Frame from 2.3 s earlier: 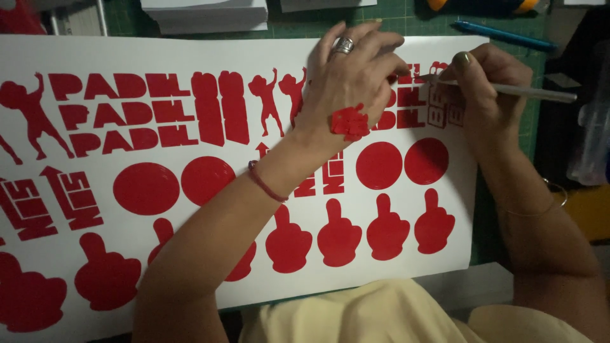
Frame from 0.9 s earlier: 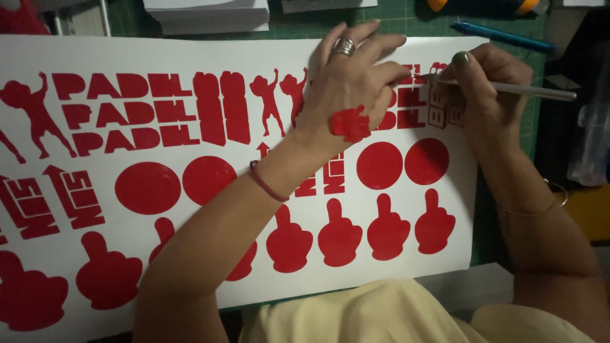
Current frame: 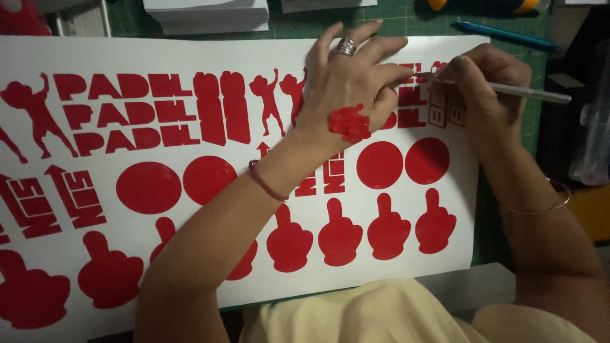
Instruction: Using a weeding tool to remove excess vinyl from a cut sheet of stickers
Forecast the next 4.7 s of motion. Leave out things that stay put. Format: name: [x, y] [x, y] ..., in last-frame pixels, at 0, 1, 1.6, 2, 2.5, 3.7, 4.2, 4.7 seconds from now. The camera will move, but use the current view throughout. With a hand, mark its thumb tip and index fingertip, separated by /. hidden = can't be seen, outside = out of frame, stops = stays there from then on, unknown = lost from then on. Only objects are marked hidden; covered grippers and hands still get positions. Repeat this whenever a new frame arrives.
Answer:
left hand: [389, 87]/[408, 77] [396, 79]/[402, 68] [398, 78]/[404, 73] [398, 76]/[404, 74] [396, 78]/[406, 71] [400, 84]/[401, 66] [403, 88]/[411, 71] [394, 83]/[418, 68]
right hand: [457, 60]/[445, 73] [470, 61]/[451, 77] [461, 62]/[449, 79] [463, 62]/[449, 80] [469, 60]/[450, 76] [474, 55]/[453, 74] [465, 56]/[449, 73] [475, 54]/[456, 65]

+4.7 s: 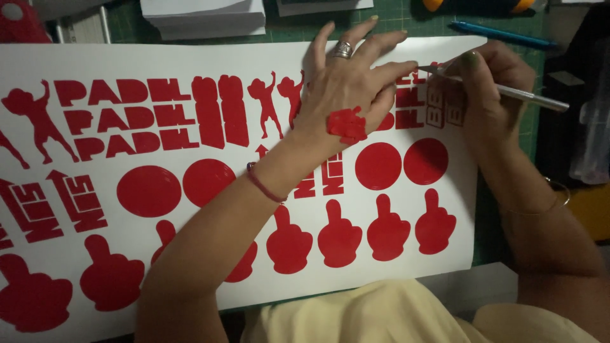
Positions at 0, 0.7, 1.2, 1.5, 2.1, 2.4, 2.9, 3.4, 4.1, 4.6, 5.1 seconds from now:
silver craft knife: [495, 88] [498, 89] [488, 90] [488, 89] [486, 88] [490, 88] [492, 95] [512, 89] [497, 91] stops
left hand: [391, 84]/[415, 69] [398, 78]/[398, 76] [386, 75]/[400, 70] [389, 80]/[402, 70] [390, 84]/[400, 74] [390, 84]/[407, 74] [402, 85]/[402, 74] [399, 81]/[397, 70] [395, 80]/[398, 73] [395, 78]/[397, 72] [391, 59]/[391, 57]
right hand: [471, 54]/[453, 66] [472, 58]/[448, 72] [459, 58]/[445, 73] [460, 57]/[444, 73] [456, 58]/[443, 74] [460, 57]/[442, 72] [464, 64]/[445, 76] [481, 54]/[462, 79] [466, 59]/[449, 79] [464, 58]/[446, 79] [475, 58]/[458, 66]

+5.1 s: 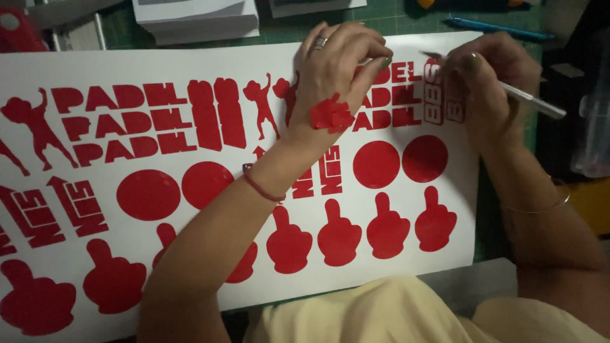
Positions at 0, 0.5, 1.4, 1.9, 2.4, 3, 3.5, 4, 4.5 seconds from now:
silver craft knife: [496, 85] [469, 91] [465, 90] [463, 91] [466, 90] [466, 90] [484, 70] [471, 89] [465, 91]
left hand: [385, 58]/[385, 56] [369, 51]/[384, 48] [365, 55]/[381, 44] [364, 57]/[381, 43] [366, 59]/[383, 45] [367, 61]/[381, 46] [366, 61]/[380, 46] [370, 61]/[379, 45] [365, 58]/[382, 46]
right hand: [470, 55]/[453, 64] [449, 61]/[433, 79] [447, 62]/[434, 79] [443, 61]/[431, 79] [443, 61]/[432, 76] [443, 61]/[431, 76] [458, 49]/[458, 67] [452, 58]/[438, 79] [448, 60]/[435, 78]

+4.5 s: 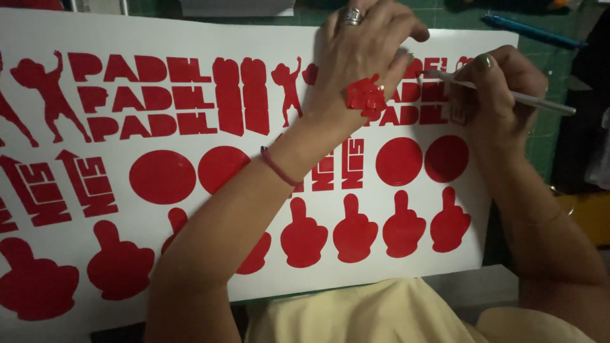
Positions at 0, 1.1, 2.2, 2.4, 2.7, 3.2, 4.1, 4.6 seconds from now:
left hand: [401, 49]/[421, 38] [394, 66]/[411, 68] [412, 62]/[418, 54] [410, 59]/[417, 54] [404, 53]/[413, 43] [387, 54]/[412, 44] [381, 52]/[409, 51] [382, 51]/[408, 53]

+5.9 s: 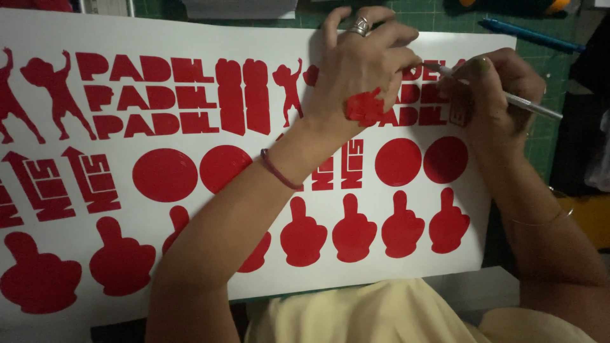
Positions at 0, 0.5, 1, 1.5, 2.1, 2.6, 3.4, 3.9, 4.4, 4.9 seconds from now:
silver craft knife: [492, 91] [506, 89] [496, 93] [493, 93] [492, 93] [505, 89] [498, 93] stops
left hand: [395, 63]/[416, 65] [411, 60]/[414, 56] [404, 55]/[408, 46] [406, 57]/[408, 50] [407, 62]/[410, 50] [412, 55]/[415, 49] [412, 37]/[406, 29] [412, 28]/[404, 27] [412, 28]/[404, 31] [414, 30]/[406, 31]
right hand: [478, 58]/[460, 70] [493, 57]/[476, 76] [478, 60]/[461, 77] [478, 60]/[460, 74] [471, 60]/[455, 75] [494, 59]/[478, 72] [484, 61]/[468, 82] [492, 60]/[480, 79] [488, 64]/[478, 80] [488, 62]/[475, 80]

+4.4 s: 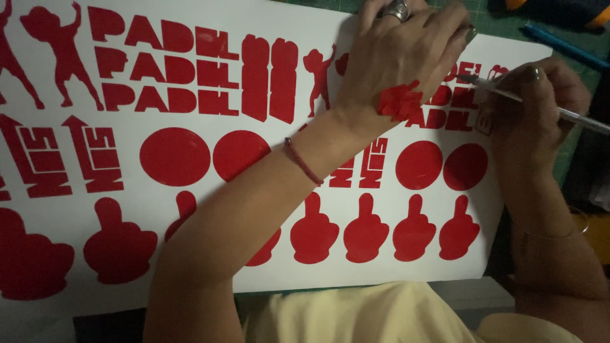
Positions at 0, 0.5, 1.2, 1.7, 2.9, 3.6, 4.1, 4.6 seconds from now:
left hand: [466, 25]/[457, 28] [467, 27]/[458, 28] [461, 33]/[460, 24] [461, 34]/[461, 25] [473, 57]/[492, 25] [470, 58]/[493, 16] [449, 60]/[497, 15] [451, 47]/[480, 14]
right hand: [528, 73]/[512, 88] [529, 72]/[509, 89] [525, 73]/[506, 90] [525, 71]/[504, 91] [525, 73]/[504, 90] [527, 70]/[497, 85] [539, 69]/[511, 79] [528, 69]/[510, 84]

